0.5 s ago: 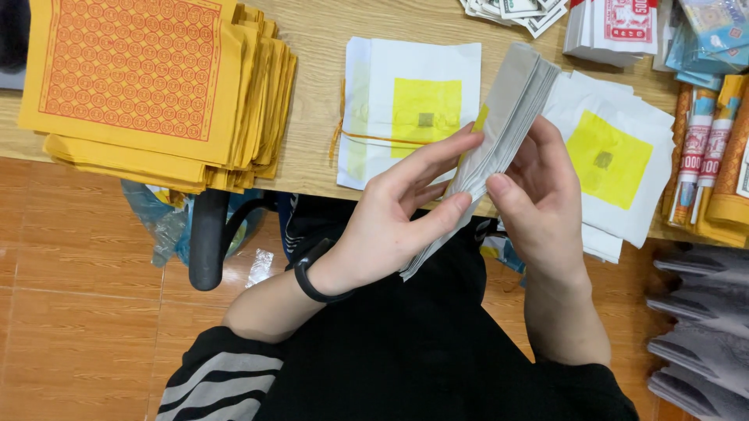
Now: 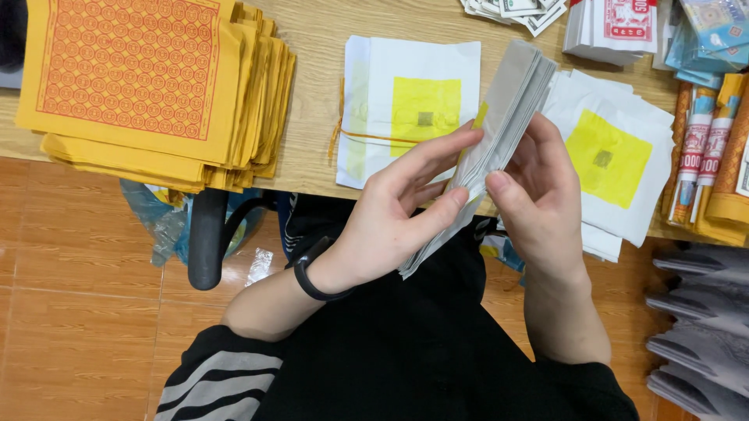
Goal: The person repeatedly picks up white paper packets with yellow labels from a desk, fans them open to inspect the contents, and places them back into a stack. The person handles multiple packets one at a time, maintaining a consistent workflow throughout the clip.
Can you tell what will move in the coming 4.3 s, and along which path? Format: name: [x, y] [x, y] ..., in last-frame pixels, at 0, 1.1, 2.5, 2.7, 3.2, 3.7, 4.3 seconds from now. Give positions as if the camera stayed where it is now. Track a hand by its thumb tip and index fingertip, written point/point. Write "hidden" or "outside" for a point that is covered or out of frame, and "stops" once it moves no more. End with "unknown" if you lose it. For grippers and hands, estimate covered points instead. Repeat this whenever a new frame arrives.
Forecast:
white paper packet with yellow label: [488, 144] [390, 131] [604, 163] stops
white paper packet with yellow label: [419, 113] [419, 113] [419, 113] [419, 113] [406, 115] [404, 135] [375, 155]
white wrapper sheet with orange string: [356, 111] [356, 111] [356, 111] [356, 111] [356, 111] [370, 144] [438, 66]
left hand: [466, 194]/[477, 137] [369, 113]/[369, 86] [515, 103]/[530, 72] [429, 127]/[447, 112] [371, 163]/[359, 130] [377, 151]/[370, 101] [313, 174]/[328, 107]
right hand: [493, 176]/[511, 110] [669, 170]/[695, 136] [700, 185]/[714, 176] [679, 196]/[666, 184] [440, 190]/[441, 168] [458, 183]/[485, 156] [486, 97]/[492, 79]

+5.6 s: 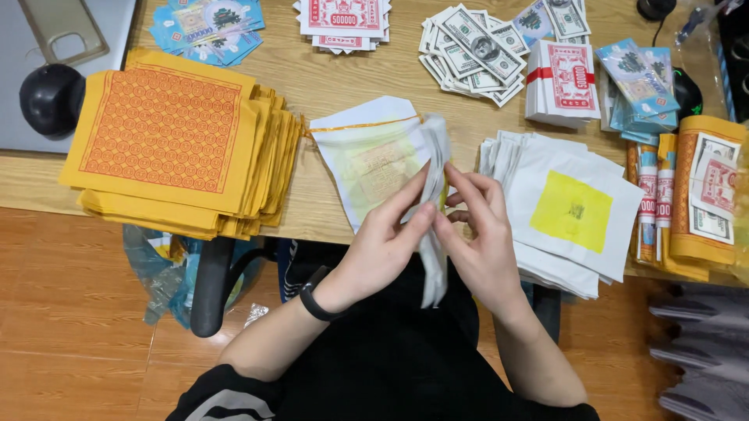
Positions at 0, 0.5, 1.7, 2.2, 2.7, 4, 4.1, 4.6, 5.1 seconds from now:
white paper packet with yellow label: [434, 205] [442, 209] [431, 204] [432, 202] [434, 184] [422, 214] [450, 233] [586, 239] [574, 209]
white wrapper sheet with orange string: [372, 161] [372, 161] [372, 161] [372, 161] [372, 161] [372, 161] [372, 161] [372, 161] [399, 164]
left hand: [424, 206]/[424, 163] [444, 218]/[436, 158] [443, 225]/[423, 163] [437, 217]/[423, 162] [442, 212]/[432, 158] [419, 204]/[436, 188] [447, 224]/[470, 210] [524, 206]/[547, 177] [419, 128]/[420, 112]
right hand: [436, 213]/[451, 166] [436, 233]/[448, 173] [436, 234]/[438, 171] [431, 235]/[432, 172] [445, 219]/[434, 183] [637, 210]/[660, 194] [638, 223]/[668, 193] [659, 232]/[667, 228] [677, 233]/[692, 224]

